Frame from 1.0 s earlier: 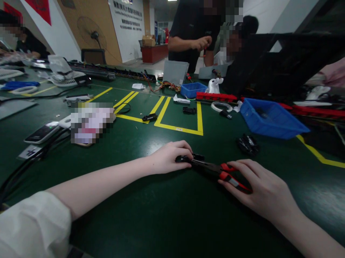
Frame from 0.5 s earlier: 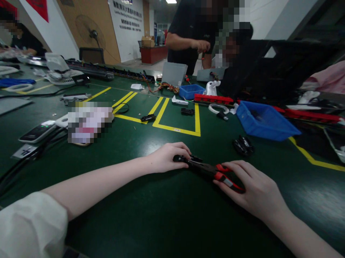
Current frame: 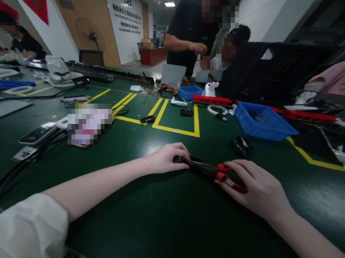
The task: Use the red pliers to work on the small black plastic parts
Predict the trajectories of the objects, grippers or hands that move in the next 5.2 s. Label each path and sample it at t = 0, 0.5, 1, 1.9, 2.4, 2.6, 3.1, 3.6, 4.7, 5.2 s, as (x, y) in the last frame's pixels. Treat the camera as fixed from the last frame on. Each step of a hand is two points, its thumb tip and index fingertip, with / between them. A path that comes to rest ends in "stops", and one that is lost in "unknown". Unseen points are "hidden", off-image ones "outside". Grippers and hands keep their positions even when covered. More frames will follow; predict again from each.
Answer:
red and black needle-nose pliers: (221, 173) (223, 172) (228, 163) (219, 167) (220, 167) (218, 168) (222, 167) (223, 163) (218, 172) (217, 173)
small black plastic part: (187, 160) (187, 161) (188, 163) (191, 166) (187, 170) (186, 171) (186, 162) (188, 163) (185, 161) (184, 161)
left hand: (188, 168)/(190, 164) (188, 167)/(190, 165) (188, 168)/(190, 165) (191, 170)/(193, 168) (186, 173)/(189, 172) (184, 175)/(187, 173) (185, 164)/(189, 164) (186, 165)/(190, 165) (185, 167)/(186, 164) (185, 167)/(186, 165)
right hand: (221, 177)/(225, 164) (225, 175)/(226, 158) (231, 167)/(234, 154) (223, 178)/(227, 157) (223, 178)/(228, 157) (222, 177)/(226, 157) (226, 176)/(229, 157) (223, 171)/(228, 158) (223, 179)/(226, 163) (222, 181)/(223, 166)

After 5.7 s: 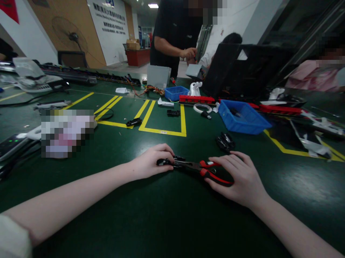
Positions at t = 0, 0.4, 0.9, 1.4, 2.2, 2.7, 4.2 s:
left hand: (171, 167)/(173, 165) (171, 167)/(173, 166) (170, 167)/(172, 165) (172, 172)/(175, 168) (172, 172)/(181, 161) stops

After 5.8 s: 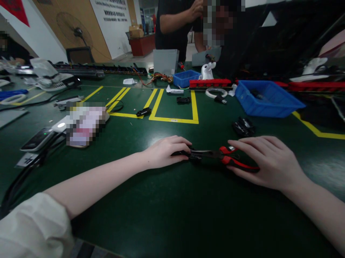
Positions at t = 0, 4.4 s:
small black plastic part: (189, 154) (182, 152)
left hand: (186, 158)/(189, 155) (176, 152)/(183, 155)

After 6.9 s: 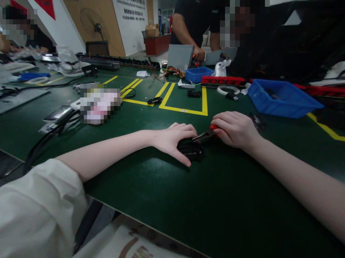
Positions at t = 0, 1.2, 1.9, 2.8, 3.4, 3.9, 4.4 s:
left hand: (190, 165)/(197, 143) (194, 157)/(196, 146) (191, 153)/(196, 143) (194, 153)/(198, 144) stops
right hand: (212, 129)/(210, 127) (213, 129)/(210, 130) (213, 130)/(209, 131) (213, 130)/(212, 132) (209, 136)/(212, 135) (212, 131)/(211, 131) (215, 130)/(214, 130)

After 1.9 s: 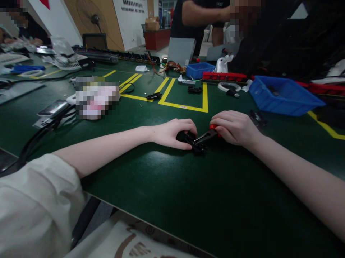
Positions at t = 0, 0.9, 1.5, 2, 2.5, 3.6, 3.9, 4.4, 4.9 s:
small black plastic part: (194, 143) (192, 141) (192, 140) (192, 140) (192, 140) (192, 139) (193, 136) (191, 131) (189, 132)
left hand: (191, 150)/(196, 140) (194, 150)/(198, 141) (193, 150)/(201, 135) (194, 149)/(199, 139) (194, 148)/(199, 139) (193, 144)/(201, 137) (192, 140)/(201, 134) (193, 130)/(195, 125) (196, 143)/(196, 124)
right hand: (214, 127)/(210, 128) (213, 127)/(213, 128) (209, 132)/(213, 132) (212, 128)/(211, 127) (215, 126)/(215, 127) (207, 136)/(215, 129) (207, 133)/(216, 128) stops

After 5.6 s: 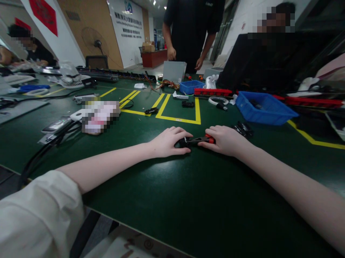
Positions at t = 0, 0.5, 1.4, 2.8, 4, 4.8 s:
red and black needle-nose pliers: (209, 139) (209, 138) (209, 137) hidden (232, 151) (231, 153)
small black plastic part: (183, 143) (183, 143) (184, 143) (189, 137) (196, 148) (195, 147)
left hand: (189, 150)/(192, 137) (189, 150)/(193, 140) (189, 149)/(194, 140) (184, 138)/(192, 135) (198, 153)/(203, 150) (198, 154)/(201, 149)
right hand: (198, 143)/(207, 140) (198, 142)/(205, 137) (209, 143)/(205, 128) unknown

